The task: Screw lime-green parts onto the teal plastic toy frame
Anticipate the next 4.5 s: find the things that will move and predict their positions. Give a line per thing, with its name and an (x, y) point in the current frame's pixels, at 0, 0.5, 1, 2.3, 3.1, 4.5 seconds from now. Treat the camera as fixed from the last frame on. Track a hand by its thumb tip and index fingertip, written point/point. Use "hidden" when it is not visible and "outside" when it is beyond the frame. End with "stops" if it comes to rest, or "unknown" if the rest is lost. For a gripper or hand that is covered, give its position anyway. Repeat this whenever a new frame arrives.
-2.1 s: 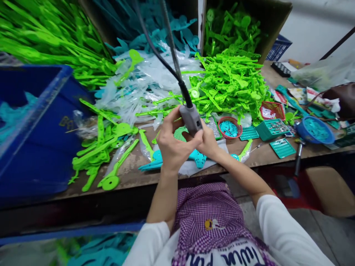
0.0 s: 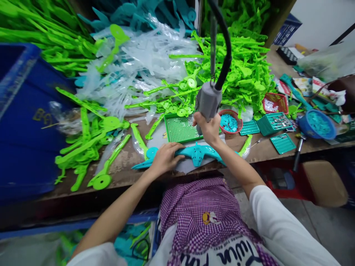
grey hanging electric screwdriver: (207, 103) (199, 100) stops
teal plastic toy frame: (194, 153) (187, 154) (191, 152) (192, 142) stops
lime-green arm cover half: (245, 146) (246, 145) (247, 144) (242, 153) stops
left hand: (184, 155)/(185, 147) (208, 164)/(212, 152) (229, 170)/(236, 152) (221, 156)/(222, 157) (222, 156)/(220, 157) (223, 154)/(220, 156)
right hand: (192, 113)/(195, 118) (236, 135)/(231, 131) (239, 154)/(236, 152) (227, 161)/(229, 153) (230, 164)/(229, 151) (240, 153)/(234, 150)

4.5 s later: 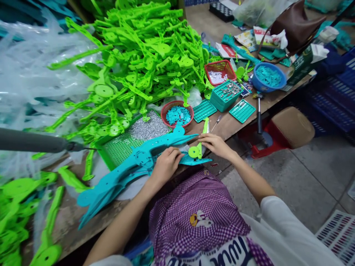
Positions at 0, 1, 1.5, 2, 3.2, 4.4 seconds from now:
grey hanging electric screwdriver: (30, 142) (30, 142) (30, 142) outside (102, 79) (172, 105)
lime-green arm cover half: (200, 144) (201, 142) (196, 140) (196, 140) (196, 140) (196, 152)
left hand: (182, 154)/(182, 157) (182, 157)/(180, 153) (154, 193)/(147, 182) unknown
right hand: (201, 143)/(195, 142) (206, 141)/(200, 137) (187, 122)/(186, 117) (50, 166)/(31, 133) (109, 84)/(109, 97) (165, 127)/(173, 127)

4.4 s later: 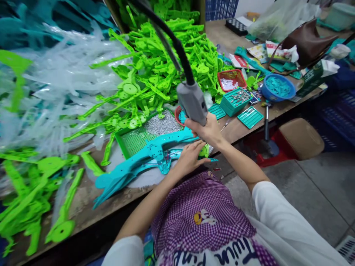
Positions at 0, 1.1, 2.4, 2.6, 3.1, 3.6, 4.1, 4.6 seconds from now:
grey hanging electric screwdriver: (193, 103) (213, 124) (219, 106) (229, 94) (226, 95) (221, 93) (222, 92) (217, 91)
teal plastic toy frame: (154, 151) (153, 152) (153, 152) (152, 150) (145, 153) stops
lime-green arm cover half: (205, 151) (200, 149) (205, 143) (207, 139) (205, 142) stops
left hand: (208, 159)/(206, 144) (206, 154)/(202, 146) (206, 151)/(206, 140) (206, 151)/(206, 141) (200, 157)/(200, 149) stops
right hand: (184, 122)/(188, 124) (200, 133)/(201, 139) (211, 112)/(209, 119) (219, 106)/(214, 112) (216, 102)/(213, 109) (213, 100)/(212, 104) (213, 98)/(213, 106) (210, 97)/(210, 102)

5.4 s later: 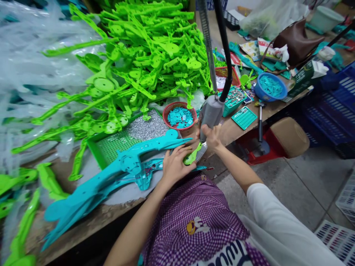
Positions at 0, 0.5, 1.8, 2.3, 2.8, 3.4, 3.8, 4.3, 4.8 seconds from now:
grey hanging electric screwdriver: (211, 115) (186, 93) hidden hidden hidden hidden hidden hidden hidden
teal plastic toy frame: (129, 163) (128, 160) (131, 164) (126, 165) (129, 161) (114, 169) stops
lime-green arm cover half: (194, 154) (195, 152) (194, 151) (186, 137) (180, 131) (176, 138) (175, 143) stops
left hand: (194, 161)/(194, 153) (194, 161)/(194, 150) (187, 174)/(183, 154) (190, 133)/(190, 125) (182, 127)/(178, 115) (179, 138)/(176, 125) (181, 136)/(180, 125) (180, 135)/(179, 123) (173, 129)/(168, 110)
right hand: (199, 124)/(197, 133) (172, 119)/(176, 114) (182, 167)/(181, 154) (179, 170)/(176, 167) (201, 166)/(189, 162) (177, 125)/(171, 111) (177, 132)/(171, 117) (173, 131)/(168, 113) (168, 124)/(165, 115)

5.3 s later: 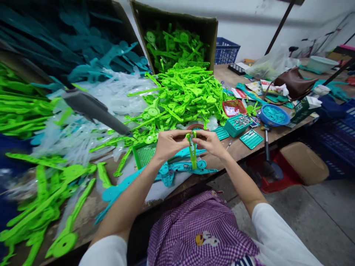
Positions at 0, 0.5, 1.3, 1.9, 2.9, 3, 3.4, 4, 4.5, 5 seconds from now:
lime-green arm cover half: (195, 150) (196, 150) (201, 150) (198, 137) (217, 136) (213, 133) (217, 142) stops
lime-green arm half with translucent blade: (191, 150) (191, 150) (198, 131) (196, 133) (177, 128) (182, 134) (193, 148) (210, 158) (211, 163) (214, 162)
right hand: (190, 140)/(187, 136) (194, 136)/(196, 134) (206, 119)/(204, 120) (190, 158)/(193, 146) (210, 141)/(209, 143) (210, 141)/(209, 143) (219, 138)/(220, 136) (214, 150)/(215, 152) (218, 155)/(219, 158) (220, 154)/(221, 154)

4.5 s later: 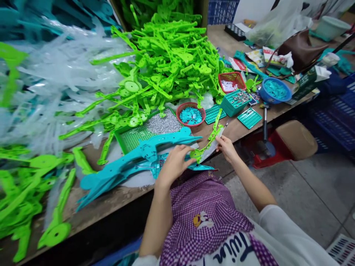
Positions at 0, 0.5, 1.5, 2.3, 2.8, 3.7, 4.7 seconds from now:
left hand: (195, 158)/(195, 151) (197, 155)/(198, 152) (191, 167)/(188, 153) (182, 168)/(183, 163) (192, 160)/(194, 157) (192, 160)/(193, 158) (188, 156)/(188, 157)
right hand: (215, 137)/(215, 140) (216, 135)/(217, 136) (207, 132)/(211, 130) (208, 151)/(204, 150) (204, 151)/(200, 146) (207, 136)/(201, 133) (201, 148)/(197, 148)

